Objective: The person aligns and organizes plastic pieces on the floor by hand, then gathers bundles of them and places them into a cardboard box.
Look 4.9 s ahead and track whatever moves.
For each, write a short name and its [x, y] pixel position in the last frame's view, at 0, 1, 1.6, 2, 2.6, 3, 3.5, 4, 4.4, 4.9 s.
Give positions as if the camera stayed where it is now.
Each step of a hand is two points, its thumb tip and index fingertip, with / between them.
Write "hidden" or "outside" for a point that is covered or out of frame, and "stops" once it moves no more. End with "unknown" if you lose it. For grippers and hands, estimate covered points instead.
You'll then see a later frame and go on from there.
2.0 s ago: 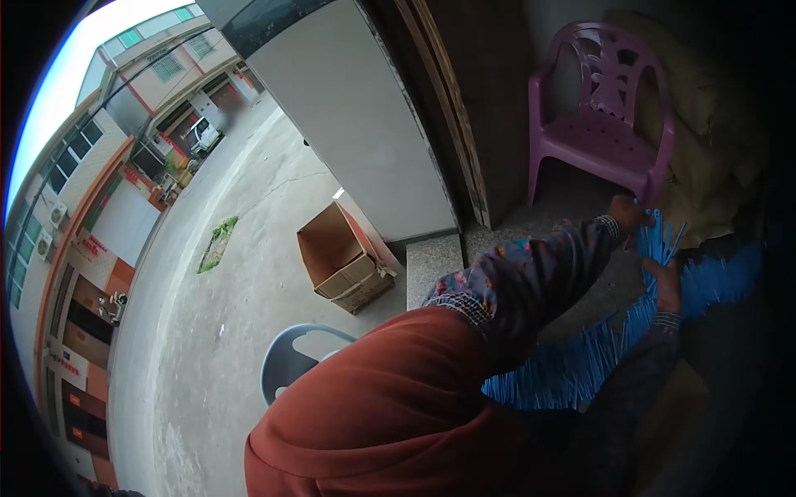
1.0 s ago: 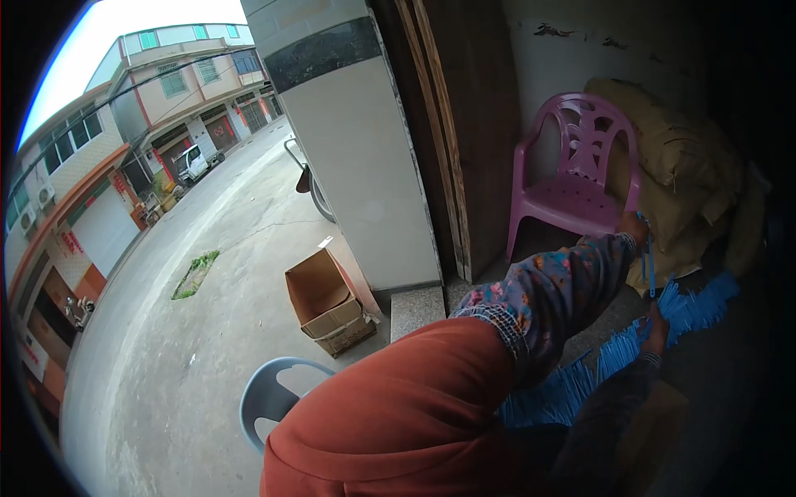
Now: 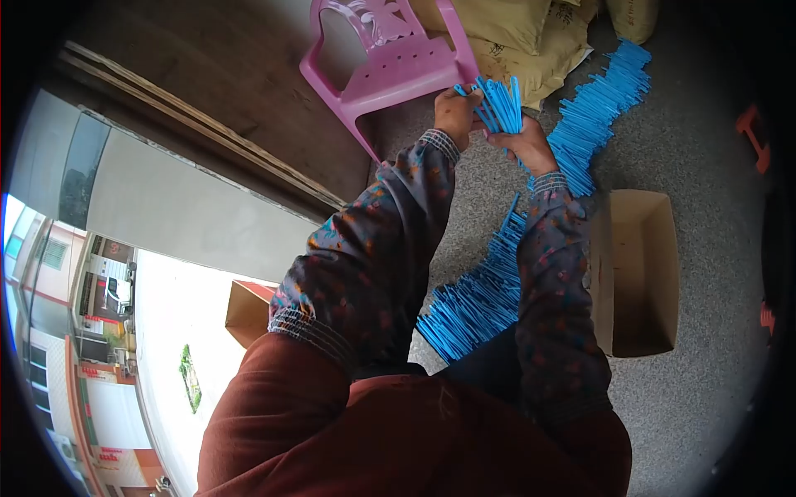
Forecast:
long open cardboard box: [636, 273] [636, 273] [636, 273] [636, 273] [636, 273] [636, 273] [611, 285] [586, 325] [571, 313] [572, 316]
handful of blue plastic sticks: [502, 109] [501, 109] [570, 210] [522, 306] [525, 284] hidden hidden hidden hidden hidden
small bunch of blue plastic sticks: [474, 107] [465, 108] [507, 180] [530, 215] [532, 223] hidden hidden hidden hidden hidden
left hand: [479, 90]/[479, 92] [463, 93]/[467, 92] [527, 182]/[520, 184] [539, 226]/[541, 223] [547, 247]/[557, 235] [530, 288]/[555, 257] [526, 290]/[554, 262] [525, 288]/[553, 260] [524, 278]/[549, 252] [538, 261]/[556, 231]
right hand: [491, 138]/[494, 127] [489, 133]/[495, 126] [553, 219]/[556, 230] [515, 293]/[508, 295] [526, 273]/[517, 273] [508, 267]/[507, 268] [606, 297]/[623, 290] [548, 334]/[552, 334] [533, 321]/[537, 320] [505, 297]/[529, 283]

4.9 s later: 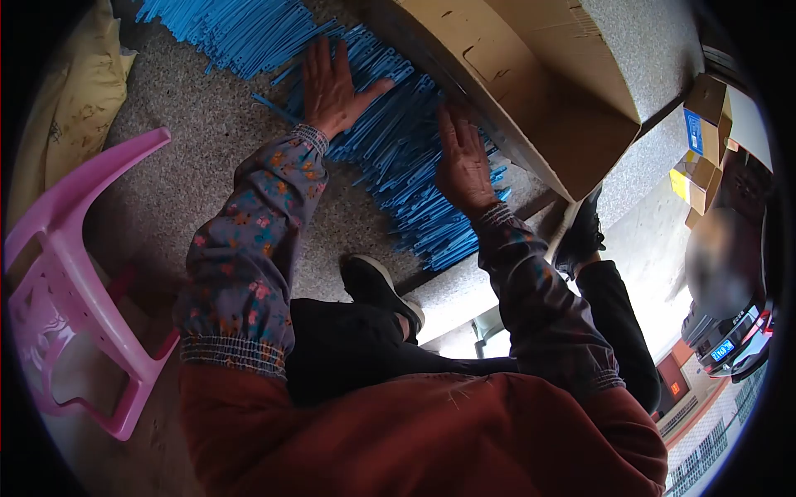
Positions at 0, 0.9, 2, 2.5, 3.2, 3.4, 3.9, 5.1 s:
few blue plastic sticks: hidden hidden hidden hidden [296, 63] [293, 71] [233, 79] [339, 156]
left hand: [387, 85]/[339, 41] [424, 123]/[375, 54] [374, 73]/[323, 38] [379, 82]/[326, 51] [306, 92]/[295, 77] [297, 102]/[289, 91] [255, 101]/[256, 95] [336, 148]/[331, 153]
right hand: [444, 162]/[437, 117] [491, 236]/[481, 245] [462, 161]/[455, 159] [457, 145]/[450, 143] [456, 147]/[448, 146] [461, 149]/[452, 148] [463, 160]/[455, 148] [460, 164]/[450, 154]

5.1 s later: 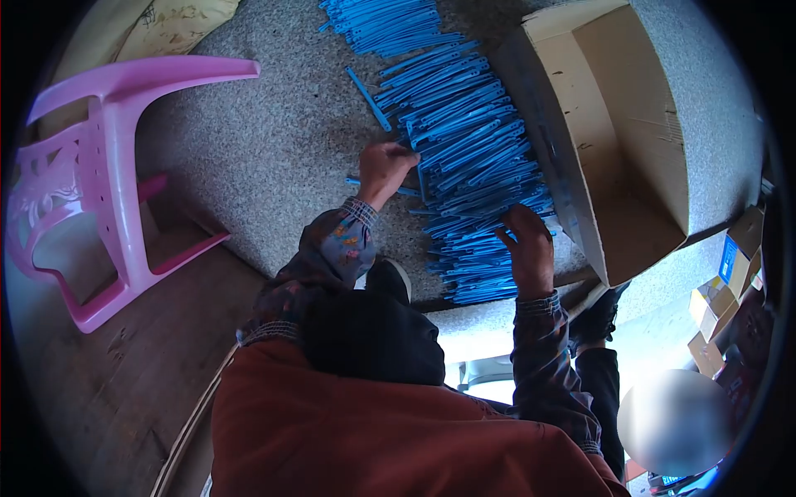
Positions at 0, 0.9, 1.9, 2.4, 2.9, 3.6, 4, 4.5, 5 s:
thick bundle of blue plastic sticks: [448, 102] [448, 102] [448, 102] [472, 129] [475, 149] [457, 151] [456, 158] [448, 165] [440, 203]
left hand: [417, 153]/[410, 156] [362, 109]/[369, 99] [420, 95]/[414, 81] [471, 99]/[435, 58] [493, 127]/[463, 116] [483, 117]/[473, 139] [473, 108]/[466, 129] [466, 100]/[461, 120] [471, 155]/[464, 162]
right hand: [524, 214]/[517, 202] [523, 218]/[513, 209] [517, 192]/[508, 184] [502, 191]/[502, 171] [491, 154]/[488, 146] [499, 140]/[493, 156] [495, 139]/[472, 143] [473, 128]/[449, 134] [466, 190]/[449, 170]

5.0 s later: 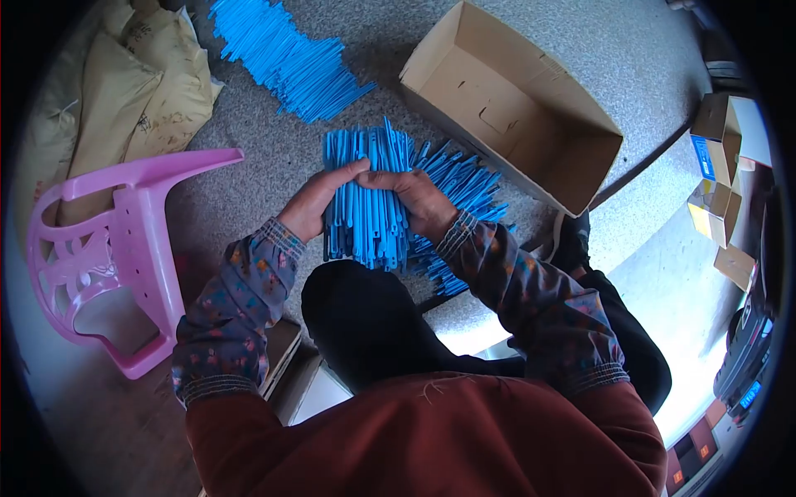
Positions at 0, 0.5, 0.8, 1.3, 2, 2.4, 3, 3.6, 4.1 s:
long open cardboard box: [512, 109] [512, 109] [512, 109] [512, 109] [512, 109] [512, 109] [512, 109] [512, 109] [529, 131]
thick bundle of blue plastic sticks: [367, 196] [486, 92] [485, 89] [473, 92] [484, 109] stops
left hand: [363, 157]/[374, 166] [509, 54]/[505, 66] [504, 64]/[497, 77] [474, 80]/[456, 72] [396, 125]/[383, 115] [418, 179]/[401, 163] [447, 193]/[408, 170] [448, 201]/[411, 170] [448, 203]/[411, 169]
right hand: [365, 177]/[361, 173] [505, 60]/[491, 59] [503, 68]/[491, 69] [485, 100]/[484, 104] [501, 211]/[495, 223] [449, 225]/[458, 217] [475, 240]/[486, 252] [503, 225]/[520, 217] [541, 160]/[547, 156]

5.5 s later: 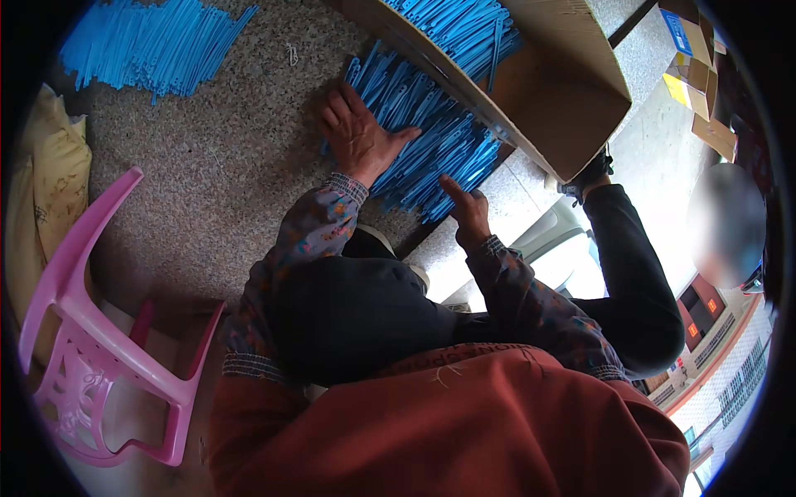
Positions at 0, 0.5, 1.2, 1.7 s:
thick bundle of blue plastic sticks: [423, 137] [414, 134] [409, 141] [399, 156]
left hand: [412, 131]/[342, 85] [402, 129]/[351, 97] [403, 140]/[397, 138] [400, 126]/[403, 131]
right hand: [446, 176]/[446, 179] [423, 151]/[456, 162] [421, 143]/[428, 133] [420, 122]/[401, 129]

